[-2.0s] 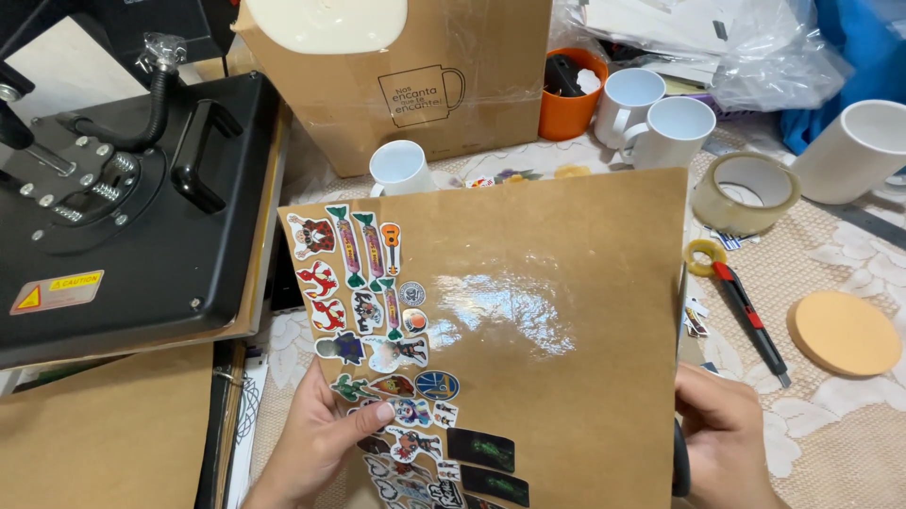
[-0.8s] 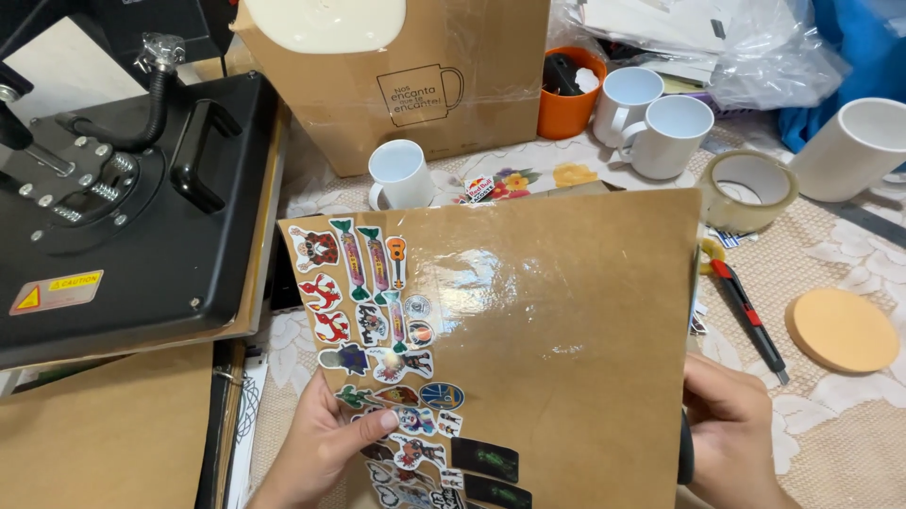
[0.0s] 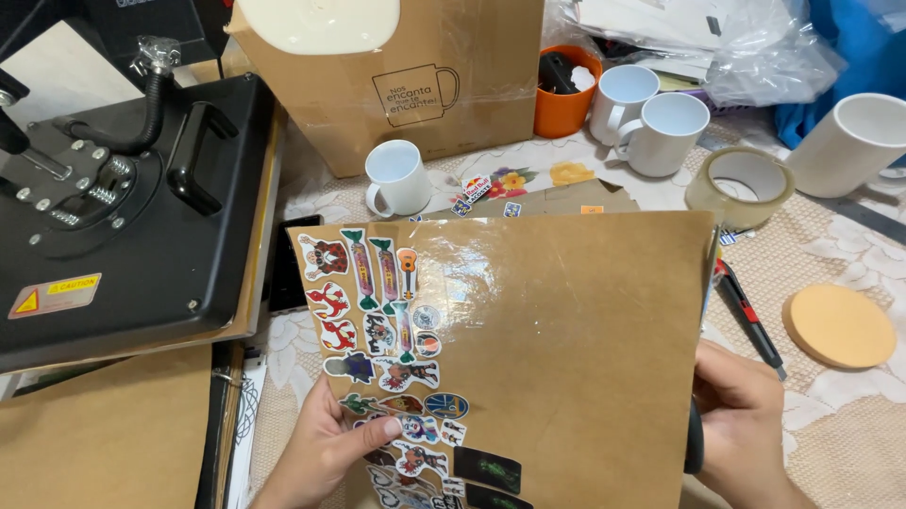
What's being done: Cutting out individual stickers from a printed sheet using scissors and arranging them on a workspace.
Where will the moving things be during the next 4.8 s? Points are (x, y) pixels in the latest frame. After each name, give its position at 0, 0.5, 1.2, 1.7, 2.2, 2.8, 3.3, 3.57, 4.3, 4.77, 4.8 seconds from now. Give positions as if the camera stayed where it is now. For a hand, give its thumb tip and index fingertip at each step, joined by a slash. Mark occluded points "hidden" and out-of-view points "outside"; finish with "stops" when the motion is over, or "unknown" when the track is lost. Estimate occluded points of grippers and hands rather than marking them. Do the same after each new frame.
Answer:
brown glossy sheet with stickers: (510, 370) (513, 375) (459, 347) (426, 322) (429, 393) (395, 424) (445, 392) (460, 411) (475, 428) stops
black-handled scissors: (697, 396) (699, 395) (755, 327) (774, 392) (696, 420) (542, 338) (652, 296) (682, 328) (661, 396) (630, 397) (629, 393)
left hand: (398, 424)/(380, 367) (402, 424)/(386, 363) (350, 397)/(334, 321) (390, 275)/(432, 203) (357, 327)/(412, 292) (304, 379)/(373, 326) (413, 337)/(454, 273) (427, 352)/(472, 275) (581, 380)/(561, 273) (554, 348)/(524, 254) (545, 344)/(513, 251)
right hand: (628, 400)/(650, 384) (630, 388)/(652, 380) (694, 342)/(712, 352) (719, 399)/(735, 410) (660, 439)/(670, 443) (552, 356)/(555, 356) (637, 336)/(649, 326) (657, 373)/(678, 365) (729, 397)/(688, 372) (671, 385)/(649, 373) (676, 386)/(650, 371)

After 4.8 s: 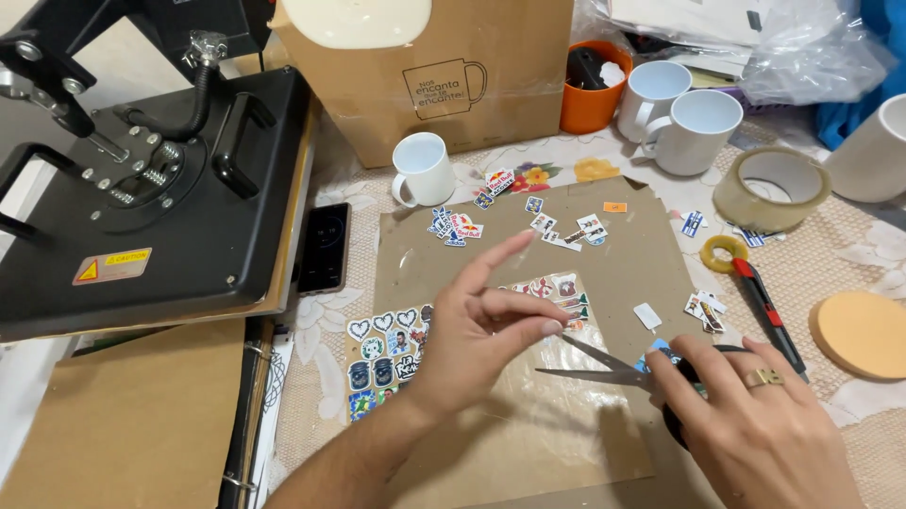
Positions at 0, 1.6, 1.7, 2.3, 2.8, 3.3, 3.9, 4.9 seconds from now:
black-handled scissors: (637, 378) (786, 357) stops
thin strip of clear tape: hidden hidden hidden hidden hidden (497, 245) (465, 242) hidden
left hand: (556, 326)/(530, 237) (574, 291)/(530, 216) (583, 292)/(535, 210) outside outside/(217, 507) (562, 357)/(499, 222) (529, 335)/(460, 248) (538, 377)/(544, 324)
right hand: (688, 376)/(662, 361) (610, 279)/(594, 266) (621, 277)/(607, 260) unknown

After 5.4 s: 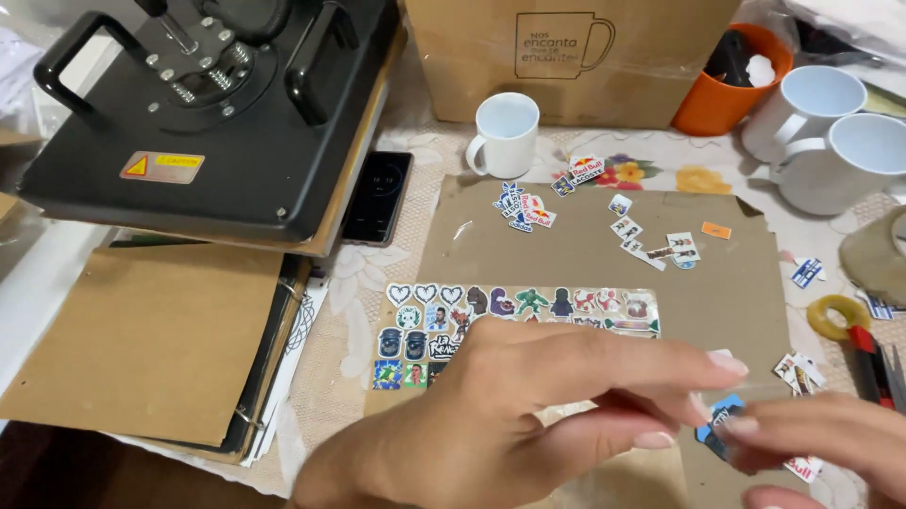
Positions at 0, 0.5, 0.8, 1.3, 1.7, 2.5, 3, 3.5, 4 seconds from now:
small rectangular sticker with white back: (722, 355) (722, 355) (722, 355) (722, 355) (722, 355) (722, 355) (740, 369) (758, 384) hidden
thin strip of clear tape: hidden (736, 351) (701, 289) (660, 256) (749, 346) hidden hidden hidden hidden
left hand: (659, 428)/(723, 374) (654, 442)/(702, 332) outside/(680, 271) outside/(624, 243) (699, 486)/(715, 357) outside/(621, 409) (729, 394)/(788, 373) (730, 368)/(830, 345) (731, 381)/(834, 362)
right hand: (743, 499)/(729, 410) (652, 500)/(662, 373) (663, 425)/(652, 426) outside/(883, 400) outside (787, 400)/(788, 398) (800, 385)/(788, 379) (752, 404)/(752, 393) (733, 402)/(740, 400)

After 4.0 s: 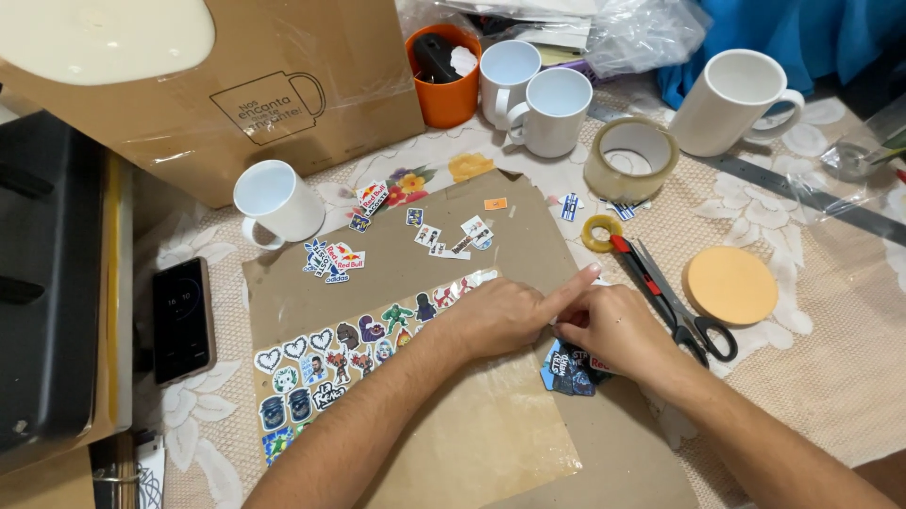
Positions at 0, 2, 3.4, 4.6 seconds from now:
black-handled scissors: (684, 314) (684, 314) (554, 359) (458, 376)
thin strip of clear tape: hidden hidden (480, 387) (385, 327)
left hand: (539, 323)/(590, 271) (490, 358)/(500, 345) (460, 404)/(468, 391) (371, 361)/(378, 341)
right hand: (560, 332)/(565, 327) (873, 327)/(874, 319) (505, 395)/(525, 370) (425, 469)/(453, 402)

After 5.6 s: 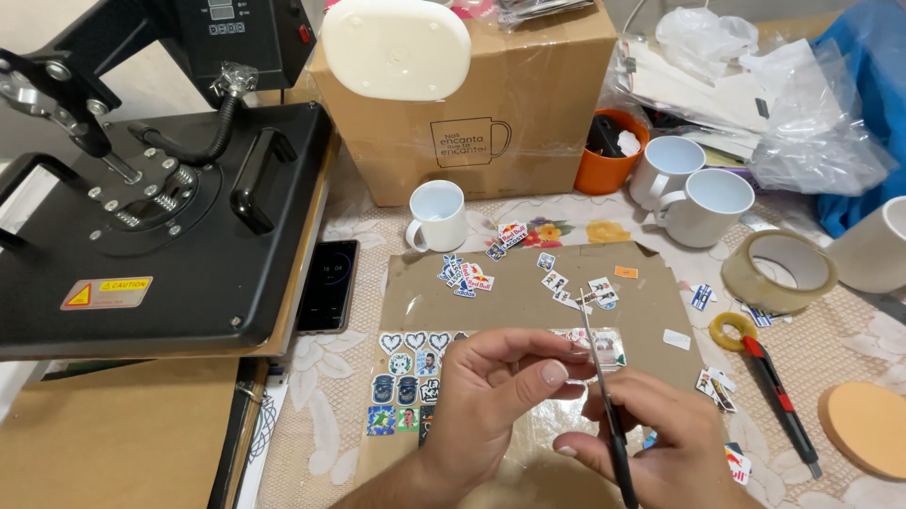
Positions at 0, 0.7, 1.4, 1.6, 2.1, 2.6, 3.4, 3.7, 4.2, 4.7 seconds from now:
black-handled scissors: (607, 403) (586, 376) (697, 326) (687, 318) (675, 325) stops
small rectangular sticker with white back: (677, 339) (677, 339) (677, 339) (677, 339) (677, 339) (661, 346) (573, 436) (530, 479) stops
left hand: (561, 369)/(571, 353) (556, 357)/(557, 356) (525, 333)/(517, 316) (529, 336)/(523, 310) (528, 381)/(511, 349) (156, 424)/(190, 410) (463, 430)/(456, 373) (478, 451)/(463, 389) (475, 453)/(449, 379) (471, 454)/(443, 380)
right hand: (559, 448)/(585, 416) (594, 376)/(610, 361) (717, 358)/(697, 325) (720, 349)/(713, 341) (731, 420)/(725, 415) (663, 352)/(673, 343) (522, 493)/(523, 476) (497, 423)/(500, 402) (496, 419)/(501, 397) (491, 413)/(500, 416)

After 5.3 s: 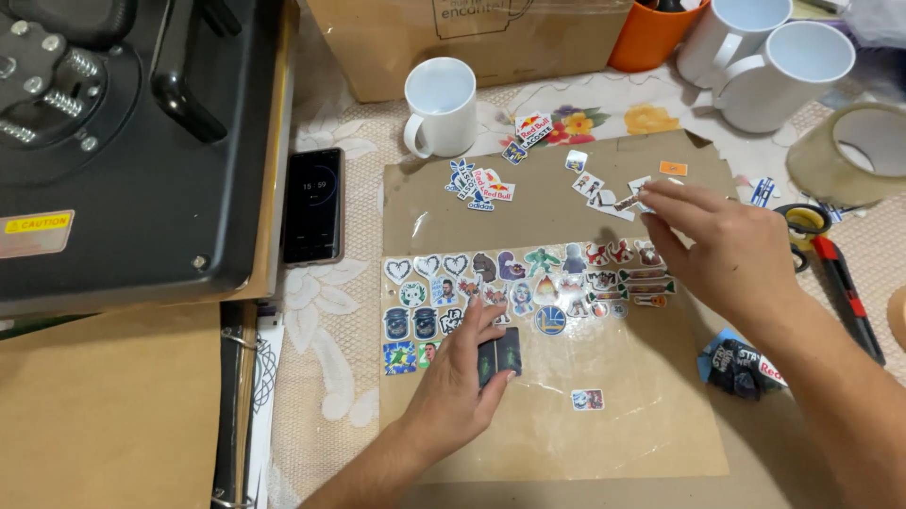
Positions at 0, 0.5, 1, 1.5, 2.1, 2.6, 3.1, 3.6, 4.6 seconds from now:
small rectangular sticker with white back: (587, 400) (587, 400) (587, 400) (587, 400) (587, 400) (587, 400) (594, 397) (596, 402) (600, 415)
tiny white figure sticker: (637, 195) (609, 192) stops
left hand: (510, 373)/(478, 299) (506, 362)/(470, 285) (509, 365)/(467, 283) (508, 368)/(464, 283) (490, 354)/(455, 287) (478, 350)/(446, 287) (561, 400)/(556, 342) (495, 336)/(447, 296) (584, 419)/(592, 402)
right hand: (653, 212)/(645, 199) (541, 329)/(534, 322) (527, 311)/(541, 316) (589, 216)/(578, 214) (732, 333)/(736, 321) (760, 400)/(758, 377) (600, 411)/(600, 382) (596, 405)/(596, 411) (602, 401)/(603, 410)

